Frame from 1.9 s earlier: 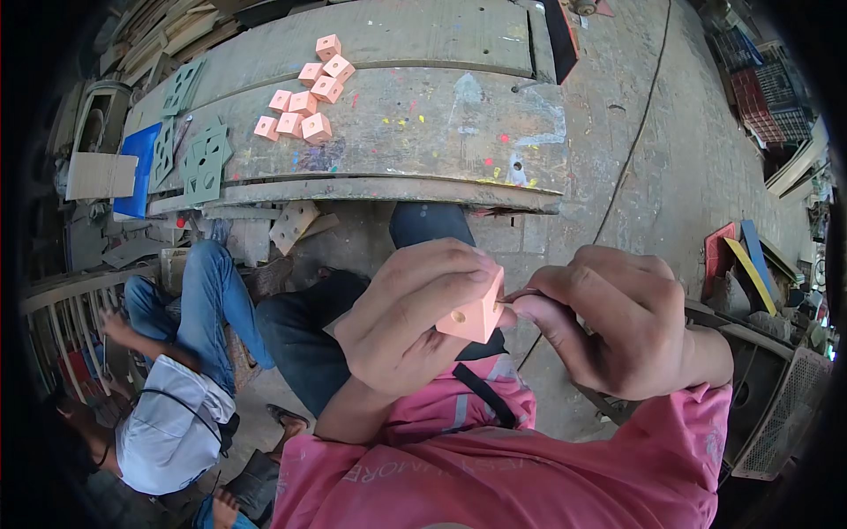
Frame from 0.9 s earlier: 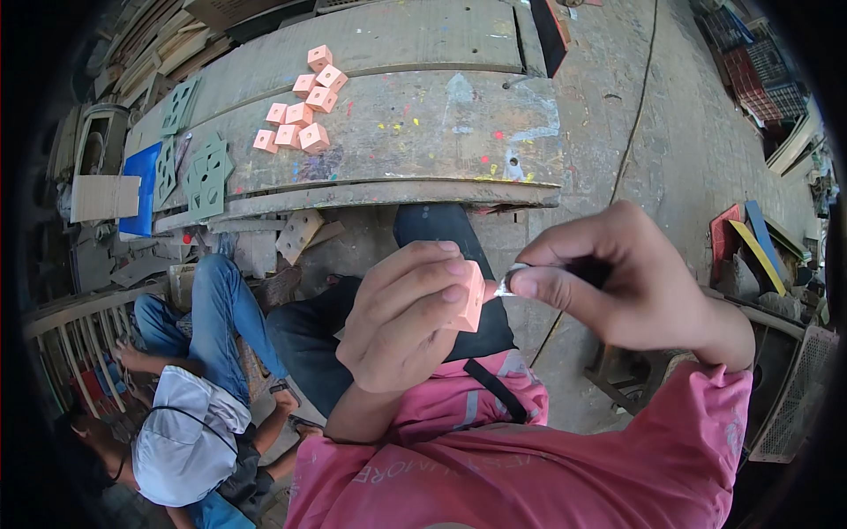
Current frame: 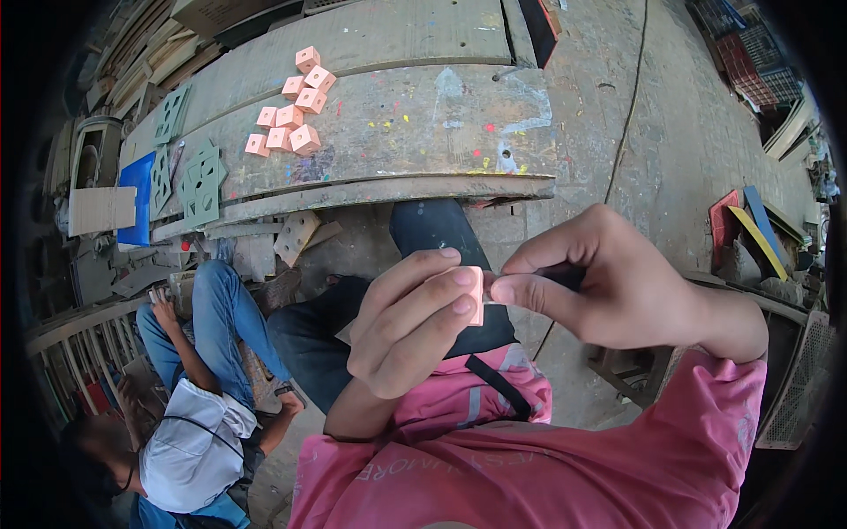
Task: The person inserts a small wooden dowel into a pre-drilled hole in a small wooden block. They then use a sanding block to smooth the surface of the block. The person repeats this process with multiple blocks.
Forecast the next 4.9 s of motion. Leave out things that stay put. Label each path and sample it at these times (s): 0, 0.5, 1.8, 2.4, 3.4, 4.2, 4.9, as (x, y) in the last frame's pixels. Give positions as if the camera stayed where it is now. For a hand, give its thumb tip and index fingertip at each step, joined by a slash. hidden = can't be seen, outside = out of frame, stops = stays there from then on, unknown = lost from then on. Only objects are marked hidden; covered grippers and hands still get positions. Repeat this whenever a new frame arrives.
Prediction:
pink wooden cube with holes: (471, 296) (468, 299) (453, 295) (486, 311) (419, 310) (382, 289) (326, 292)
small dark sandpaper strip: (492, 286) (492, 295) (491, 296) (558, 255) (499, 188) (495, 193) (467, 105)
left hand: (478, 287)/(464, 292) (480, 287)/(455, 284) (488, 298)/(432, 262) (498, 355)/(502, 271) (400, 332)/(453, 278) (337, 288)/(381, 241) (299, 331)/(303, 233)
right hand: (518, 291)/(520, 292) (521, 296)/(531, 275) (519, 308)/(509, 285) (537, 284)/(543, 258) (510, 192)/(496, 189) (502, 203)/(483, 194) (476, 111)/(469, 99)

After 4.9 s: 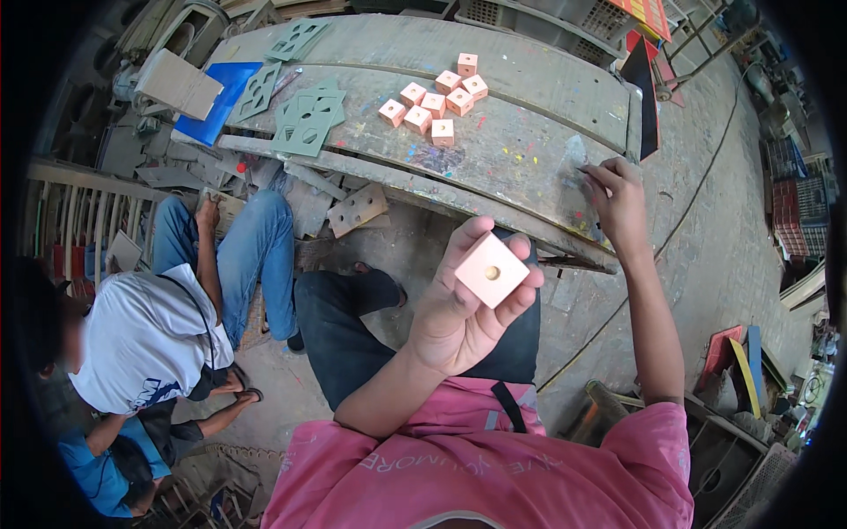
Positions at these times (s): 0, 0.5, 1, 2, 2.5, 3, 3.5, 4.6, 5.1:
pink wooden cube with holes: (491, 270) (402, 253) (373, 252) (348, 237) (351, 228) (344, 242) (354, 252) (378, 270) (364, 277)
rolled maroon sandpaper cone: hidden hidden hidden hidden hidden (375, 261) (377, 243) (391, 272) (395, 247)
left hand: (452, 293)/(481, 212) (383, 292)/(414, 206) (367, 257)/(377, 232) (338, 231)/(351, 216) (345, 225)/(352, 214) (326, 235)/(351, 230) (329, 228)/(361, 245) (362, 241)/(384, 272) (344, 242)/(369, 272)
right hand: (591, 181)/(590, 169) (558, 222)/(559, 209) (495, 277)/(499, 274) (413, 155)/(428, 133) (456, 149)/(461, 147) (373, 238)/(364, 256) (369, 246)/(376, 260) (380, 280)/(396, 285) (382, 254)/(389, 255)

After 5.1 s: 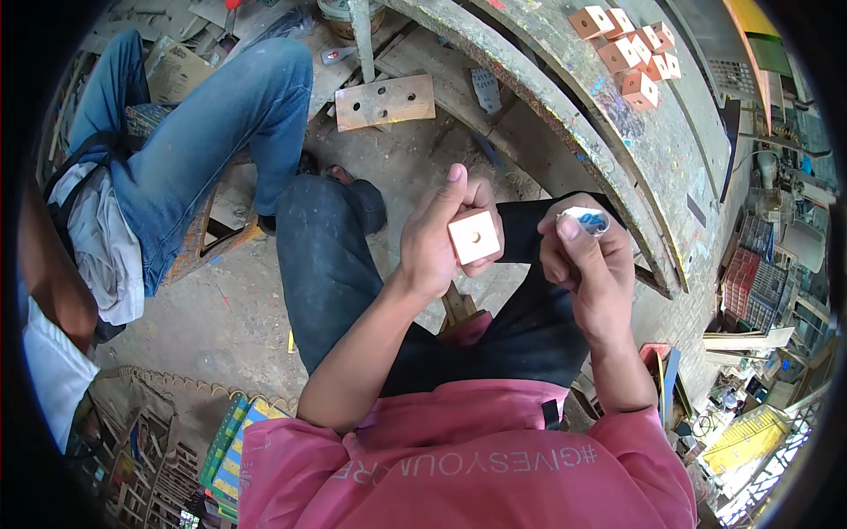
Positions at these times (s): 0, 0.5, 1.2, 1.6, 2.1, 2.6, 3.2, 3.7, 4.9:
pink wooden cube with holes: (474, 237) (472, 231) (490, 252) (498, 246) (505, 223) (519, 242) (517, 256) (515, 250) (615, 296)
rolled maroon sandpaper cone: (582, 224) (534, 247) (507, 266) (523, 249) (601, 215) (562, 257) (556, 249) (622, 259) (701, 135)
left hand: (449, 162)/(482, 230) (444, 168)/(481, 217) (483, 200)/(485, 229) (499, 231)/(495, 233) (519, 247)/(511, 203) (533, 270)/(528, 208) (532, 272)/(525, 217) (517, 298)/(514, 200) (617, 336)/(625, 260)
right hand: (558, 226)/(550, 225) (521, 267)/(537, 224) (522, 277)/(511, 258) (521, 263)/(515, 251) (585, 230)/(584, 214) (571, 263)/(563, 246) (554, 254)/(541, 253) (656, 248)/(615, 230) (691, 221)/(695, 215)

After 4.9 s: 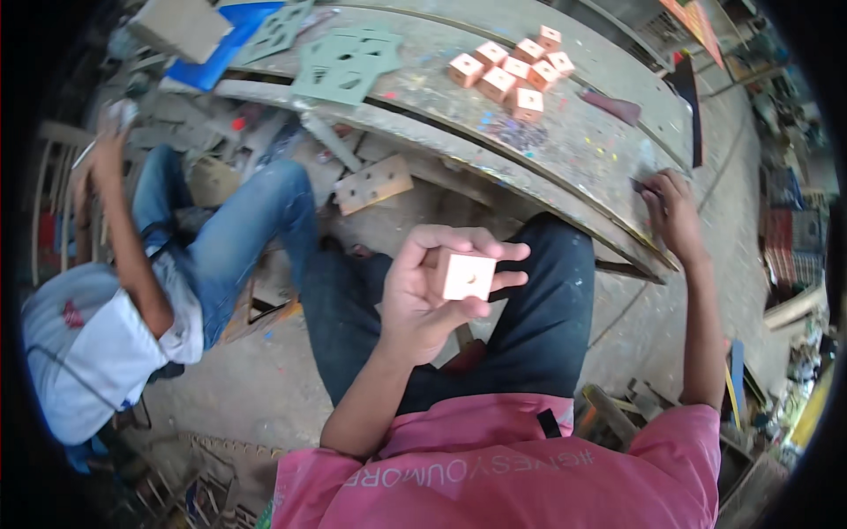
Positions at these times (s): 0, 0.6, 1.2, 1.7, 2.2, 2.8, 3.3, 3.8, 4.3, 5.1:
pink wooden cube with holes: (466, 275) (558, 349) (579, 390) (564, 353) (563, 363) (560, 363) (567, 363) (559, 363) (560, 373) (544, 383)
small dark sandpaper strip: (644, 189) (592, 350) (594, 357) (579, 339) (588, 350) (581, 341) (694, 235) (614, 339) (616, 325) (568, 363)
left hand: (486, 308)/(466, 245) (552, 388)/(559, 294) (584, 422)/(591, 341) (575, 380)/(572, 323) (567, 401)/(562, 324) (565, 400)/(560, 329) (553, 420)/(560, 299) (575, 426)/(564, 327) (576, 423)/(575, 322) (550, 393)/(564, 349)
right hand: (649, 194)/(651, 186) (611, 366)/(602, 342) (627, 373)/(651, 358) (612, 358)/(615, 332) (628, 369)/(639, 343) (609, 374)/(599, 338) (663, 264)/(674, 223) (594, 382)/(601, 343) (588, 363)/(585, 353) (601, 377)/(615, 360)

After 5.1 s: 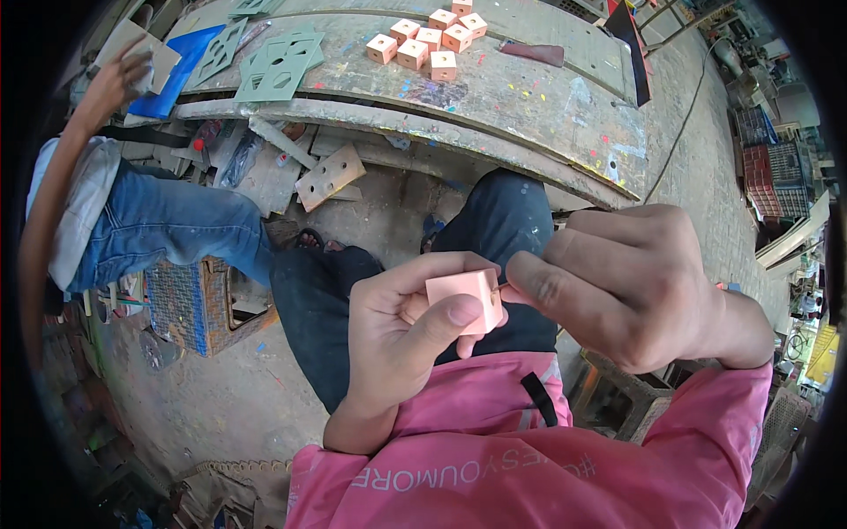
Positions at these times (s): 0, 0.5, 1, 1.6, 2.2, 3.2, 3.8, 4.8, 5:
pink wooden cube with holes: (466, 302) (478, 305) (463, 300) (457, 287) (473, 286) (478, 283) (496, 262) (546, 61) (582, 106)
small dark sandpaper strip: (503, 287) (511, 292) (505, 287) (515, 223) (522, 155) (525, 240) (551, 253) (493, 241) (487, 239)
left hand: (466, 305)/(487, 267) (502, 313)/(476, 252) (456, 305)/(471, 256) (494, 353)/(456, 230) (479, 345)/(466, 238) (501, 304)/(450, 206) (498, 328)/(469, 205) (544, 72)/(531, 31) (584, 118)/(580, 70)
right hand: (534, 290)/(538, 262) (536, 288)/(536, 280) (537, 296)/(547, 269) (524, 292)/(522, 277) (489, 232)/(513, 122) (490, 318)/(497, 257) (502, 282)/(505, 227) (489, 240)/(464, 246) (493, 247)/(471, 251)

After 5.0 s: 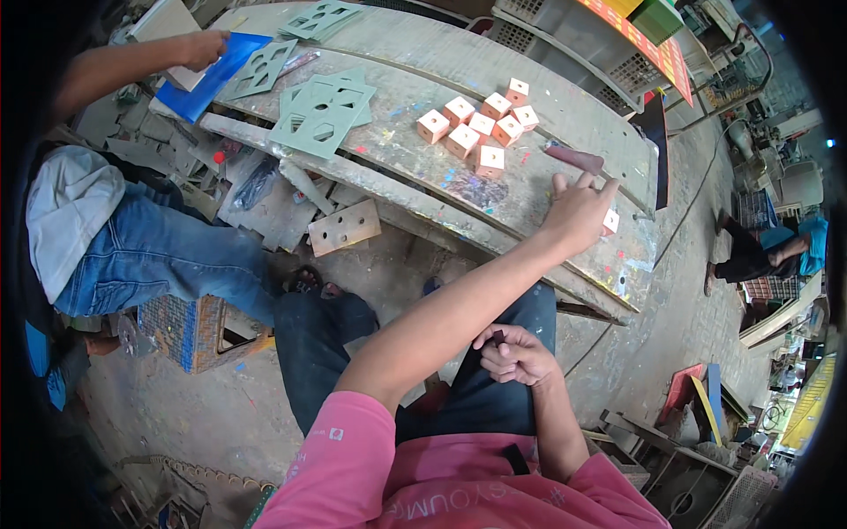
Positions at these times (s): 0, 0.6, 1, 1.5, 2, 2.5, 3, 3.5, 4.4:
pink wooden cube with holes: (462, 142) (461, 145) (510, 259) (520, 418) (491, 454) (495, 442) (496, 421) (507, 423) (515, 454)
small dark sandpaper strip: (498, 339) (484, 337) (492, 344) (581, 429) (527, 448) (532, 449) (531, 438) (539, 413) (633, 326)
left hand: (608, 232)/(615, 185) (440, 153)/(471, 127) (499, 275)/(496, 208) (469, 407)/(535, 357) (455, 436)/(518, 405) (453, 404)/(512, 408) (444, 364)/(515, 387) (474, 420)/(526, 378) (474, 442)/(535, 392)
right hand: (503, 347)/(481, 347) (491, 340)/(475, 341) (496, 333)/(471, 338) (585, 439)/(597, 416) (571, 451)/(576, 445) (558, 457)/(558, 445) (584, 445)/(576, 434) (572, 432)/(576, 420) (574, 372)/(581, 347)

